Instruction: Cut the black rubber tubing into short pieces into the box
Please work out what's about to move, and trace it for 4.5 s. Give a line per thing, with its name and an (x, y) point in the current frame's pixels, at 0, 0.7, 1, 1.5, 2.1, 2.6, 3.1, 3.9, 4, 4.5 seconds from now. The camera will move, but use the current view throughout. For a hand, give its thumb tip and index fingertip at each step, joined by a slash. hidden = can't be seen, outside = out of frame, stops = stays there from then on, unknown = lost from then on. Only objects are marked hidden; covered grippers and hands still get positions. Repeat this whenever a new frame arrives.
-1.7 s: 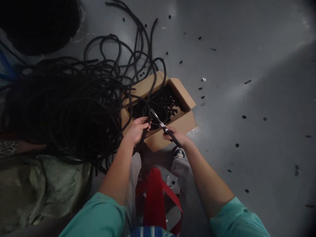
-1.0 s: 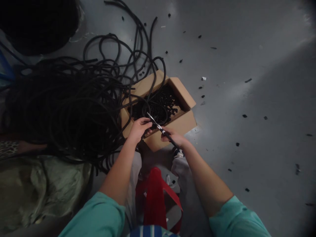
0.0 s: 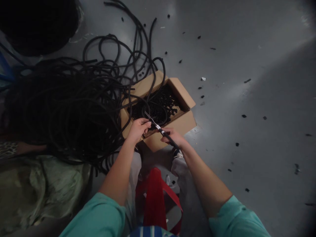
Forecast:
left hand: (152, 123)/(151, 122) (151, 122)/(149, 127) (153, 124)/(151, 121) (152, 122)/(152, 125) (154, 124)/(152, 129) (152, 123)/(153, 123) (149, 121)/(147, 119) (154, 125)/(151, 124) (153, 125)/(150, 124) (153, 124)/(153, 122)

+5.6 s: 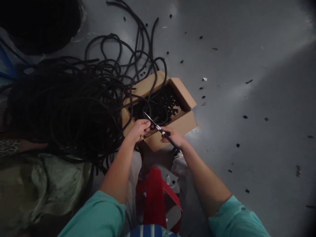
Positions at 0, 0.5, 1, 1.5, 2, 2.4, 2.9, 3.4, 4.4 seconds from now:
black-handled scissors: (160, 130) (161, 128) (163, 127) (162, 129) (163, 130) (163, 129) (163, 129) (163, 129) (173, 133)
long black rubber tubing: (149, 125) (148, 122) (150, 122) (148, 122) (150, 124) (150, 123) (150, 122) (151, 122) (162, 128)
left hand: (154, 122)/(153, 127) (154, 123)/(152, 121) (153, 119)/(154, 121) (151, 122)/(150, 120) (155, 122)/(152, 122) (154, 121)/(154, 122) (154, 121)/(155, 122) (154, 123)/(156, 121) (165, 125)/(163, 130)
right hand: (161, 140)/(154, 129) (162, 138)/(156, 128) (162, 136)/(157, 126) (164, 139)/(158, 127) (163, 141)/(156, 127) (163, 140)/(157, 129) (163, 139)/(158, 132) (164, 140)/(158, 132) (175, 144)/(169, 136)

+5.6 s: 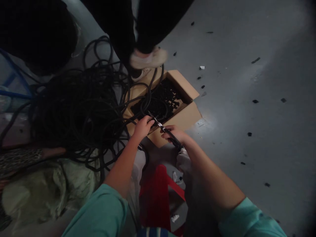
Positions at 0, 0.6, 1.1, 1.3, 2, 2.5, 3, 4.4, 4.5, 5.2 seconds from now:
black-handled scissors: (163, 128) (159, 127) (154, 126) stops
long black rubber tubing: (151, 120) (146, 121) (143, 122) (142, 121) (141, 122) (143, 120) stops
left hand: (153, 121)/(154, 119) (148, 121)/(150, 118) (144, 121)/(147, 121) (143, 120)/(146, 120) (143, 116)/(145, 122) (144, 120)/(146, 120) (143, 114)/(143, 120) (144, 118)/(141, 117) stops
right hand: (163, 137)/(161, 134) (160, 136)/(157, 131) (156, 135)/(151, 129) (156, 135)/(151, 130) (154, 134)/(150, 128) (154, 135)/(150, 128) (153, 133)/(150, 128) (157, 137)/(149, 125) (156, 136)/(149, 125) (156, 134)/(150, 128)

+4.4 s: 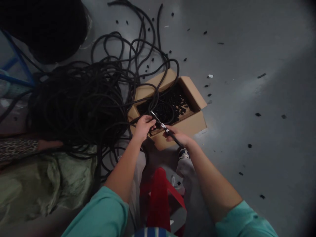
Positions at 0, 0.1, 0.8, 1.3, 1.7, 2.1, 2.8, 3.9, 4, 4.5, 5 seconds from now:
left hand: (157, 121)/(153, 119) (159, 122)/(154, 120) (156, 122)/(153, 119) (156, 123)/(157, 121) (156, 123)/(155, 119) (157, 123)/(157, 127) (154, 124)/(154, 121) (152, 119)/(151, 113) (152, 119)/(150, 115) (157, 122)/(154, 121) (156, 122)/(153, 119)

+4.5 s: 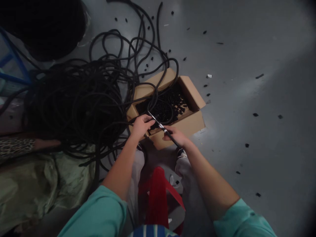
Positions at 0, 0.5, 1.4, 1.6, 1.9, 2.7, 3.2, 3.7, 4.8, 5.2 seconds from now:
left hand: (156, 121)/(153, 120) (155, 122)/(152, 119) (155, 123)/(153, 119) (154, 122)/(155, 119) (155, 121)/(155, 123) (156, 115)/(156, 123) (155, 120)/(155, 118) stops

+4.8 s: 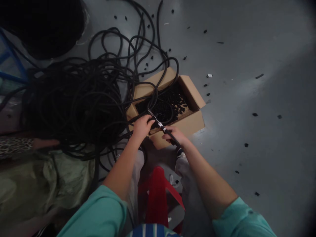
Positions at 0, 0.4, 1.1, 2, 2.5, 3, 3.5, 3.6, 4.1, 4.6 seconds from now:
black-handled scissors: (163, 128) (163, 127) (164, 127) (167, 122) (164, 127) stops
left hand: (154, 121)/(154, 119) (155, 121)/(156, 122) (153, 114)/(154, 121) (156, 120)/(155, 116) (153, 118)/(149, 116) (156, 122)/(152, 119) (153, 120)/(153, 119) (153, 119)/(153, 118) (153, 120)/(155, 121) (154, 122)/(154, 117)
right hand: (163, 137)/(158, 131) (162, 137)/(157, 128) (164, 138)/(157, 130) (165, 132)/(163, 124) (163, 137)/(159, 127) (163, 138)/(158, 128) (164, 137)/(159, 131) (164, 137)/(159, 132) (163, 138)/(157, 128) (164, 137)/(159, 131)

